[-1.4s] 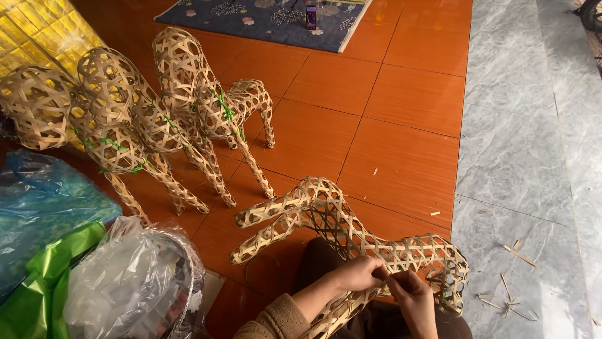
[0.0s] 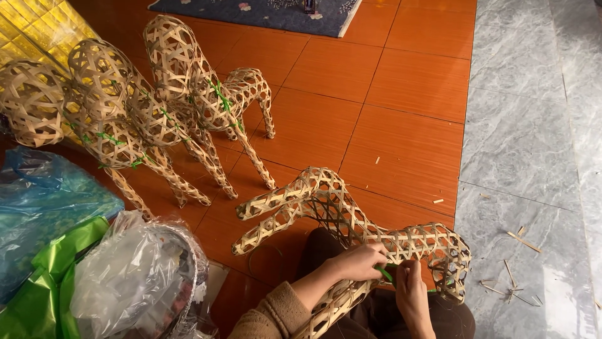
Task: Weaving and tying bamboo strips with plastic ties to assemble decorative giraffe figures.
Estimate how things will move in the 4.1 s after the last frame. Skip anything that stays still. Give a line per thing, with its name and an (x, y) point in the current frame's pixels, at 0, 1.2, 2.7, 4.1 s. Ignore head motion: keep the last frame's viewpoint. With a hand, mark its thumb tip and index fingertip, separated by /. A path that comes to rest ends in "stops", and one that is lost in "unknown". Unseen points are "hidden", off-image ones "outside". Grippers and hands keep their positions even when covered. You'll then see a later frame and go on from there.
woven bamboo giraffe figure: (369, 241) (371, 239) (365, 239) (357, 233)
green plastic tie strip: (387, 274) (389, 281) (386, 270) (413, 267)
left hand: (378, 277)/(375, 274) (383, 271)/(388, 267) (380, 257)/(377, 267) (380, 259)/(379, 256)
right hand: (400, 269)/(402, 270) (389, 278)/(387, 276) (387, 270)/(383, 272) (376, 268)/(378, 260)

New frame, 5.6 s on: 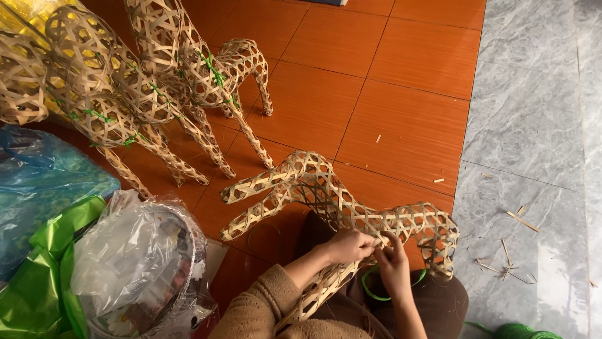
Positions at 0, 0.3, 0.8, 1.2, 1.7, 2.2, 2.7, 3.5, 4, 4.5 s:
woven bamboo giraffe figure: (357, 220) (356, 217) (342, 217) (337, 215) (349, 215) (355, 214) stops
green plastic tie strip: (376, 294) (380, 287) (445, 252) (423, 271) (428, 265) (419, 235) (404, 205) (405, 206) (408, 214) (395, 270)
yellow-handled scissors: hidden hidden outside outside outside (396, 272) (434, 307) (497, 321) (477, 326) hidden
left hand: (371, 249)/(362, 256) (366, 241)/(358, 249) (383, 249)/(380, 244) (385, 242)/(381, 243) (397, 234)/(396, 238) (406, 221)/(401, 235) (371, 180)/(380, 185) (365, 169)/(353, 191) (388, 216)/(391, 218) (389, 235)/(388, 228)
right hand: (374, 251)/(379, 234) (381, 238)/(389, 224) (492, 277)/(491, 239) outside outside (374, 281)/(387, 269) (412, 307)/(418, 302) (487, 309)/(466, 319) (465, 323)/(468, 321) (409, 270)/(407, 266)

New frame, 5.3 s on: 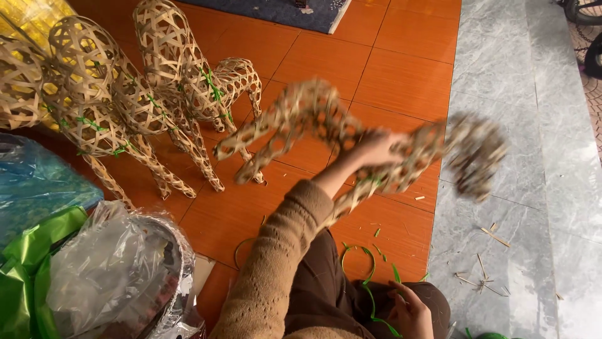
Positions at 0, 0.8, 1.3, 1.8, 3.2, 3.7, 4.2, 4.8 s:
woven bamboo giraffe figure: (367, 146) (394, 189) (378, 171) (376, 171) (379, 169) stops
green plastic tie strip: (374, 306) (370, 294) (381, 271) (382, 277) (386, 276) (381, 275) (418, 208) (423, 184)
left hand: (404, 158)/(411, 142) (381, 195)/(382, 190) (378, 192)/(379, 172) (380, 185)/(377, 172) (389, 162)/(391, 173) (401, 180)/(400, 170) (403, 176)/(403, 169) (401, 172)/(403, 169)
right hand: (398, 297)/(392, 280) (363, 244)/(376, 238) (377, 216)/(387, 221) (373, 216)/(381, 222) (372, 222)/(377, 223) (374, 217)/(380, 220) (425, 215)/(427, 198) (431, 199)/(433, 191)

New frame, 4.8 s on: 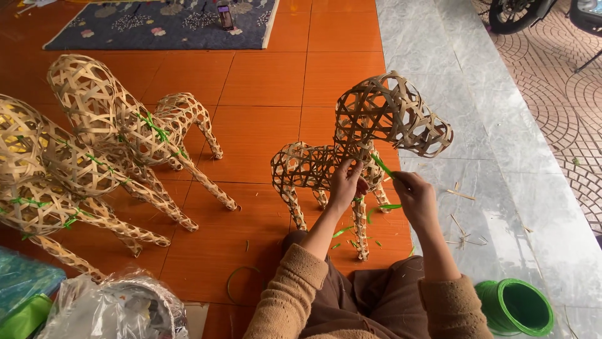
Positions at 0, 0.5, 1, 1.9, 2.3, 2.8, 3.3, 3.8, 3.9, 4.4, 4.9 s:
woven bamboo giraffe figure: (340, 162) (342, 161) (346, 163) (346, 163) (350, 167) (351, 163) (350, 158) (345, 155) (346, 155) (355, 161) (352, 158)
green plastic tie strip: (384, 169) (368, 197) (366, 215) (358, 219) (365, 214) (365, 206) (353, 189) (363, 196) (362, 195) (353, 192) (361, 192)
left hand: (361, 164)/(362, 160) (362, 165)/(365, 162) (364, 163)/(370, 173) (363, 153)/(367, 155) (353, 161)/(357, 160) (375, 168)/(381, 168) (367, 172)/(374, 168) (374, 160)/(376, 163) (373, 160)/(375, 161) (360, 162)/(362, 166) (369, 167)/(379, 164)
right hand: (395, 181)/(394, 173) (369, 159)/(365, 158) (373, 156)/(369, 164) (374, 155)/(367, 159) (379, 165)/(377, 156) (383, 175)/(389, 153) (375, 168)/(372, 162) (376, 166)/(376, 159) (379, 163)/(373, 157) (385, 163)/(388, 168) (387, 165)/(384, 167)

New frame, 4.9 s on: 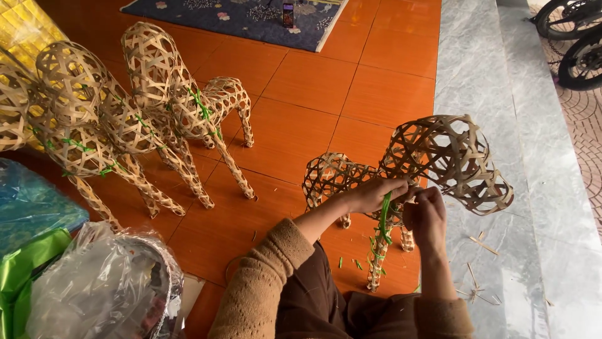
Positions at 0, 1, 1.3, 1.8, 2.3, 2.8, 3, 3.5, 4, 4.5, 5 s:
woven bamboo giraffe figure: (384, 181) (390, 187) (393, 185) (388, 187) (390, 190) (391, 189) (389, 187) (394, 188) (413, 192) (418, 195) (415, 189)
green plastic tie strip: (385, 217) (426, 220) (440, 238) (442, 240) (439, 283) (439, 268) (438, 259) (392, 304) (354, 249) stops
yellow-handled scissors: hidden hidden hidden hidden hidden hidden hidden outside outside outside (433, 244)
left hand: (399, 193)/(410, 194) (401, 193)/(410, 194) (407, 199)/(412, 197) (402, 192)/(417, 176) (396, 198)/(406, 194) (392, 193)/(395, 197) (391, 200)/(393, 201) (408, 202)/(400, 203) (407, 200)/(403, 201) (403, 190)/(400, 197) (402, 190)/(403, 200)
right hand: (419, 197)/(415, 198) (403, 202)/(403, 207) (419, 204)/(425, 190) (411, 197)/(410, 196) (410, 195)/(404, 194) (424, 193)/(424, 198) (419, 188)/(419, 195) (385, 244)/(385, 219) outside outside (422, 250)/(410, 235)

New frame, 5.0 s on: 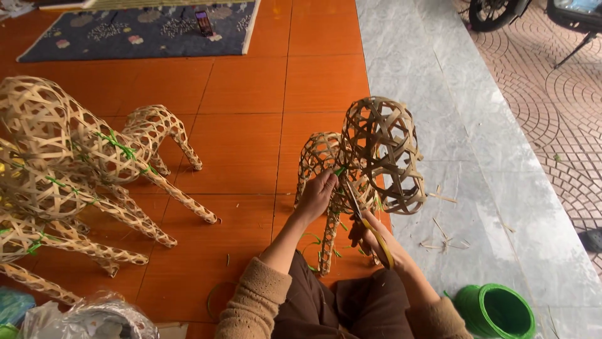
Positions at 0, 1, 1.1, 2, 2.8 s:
yellow-handled scissors: (364, 222) (425, 226) (425, 225) hidden hidden
left hand: (334, 177)/(339, 185) (334, 181)/(332, 197) (333, 181)/(331, 196) (343, 190)/(342, 199) (325, 198)/(324, 179)
right hand: (364, 228)/(354, 216) (402, 227)/(413, 206) (404, 226)/(413, 208) unknown

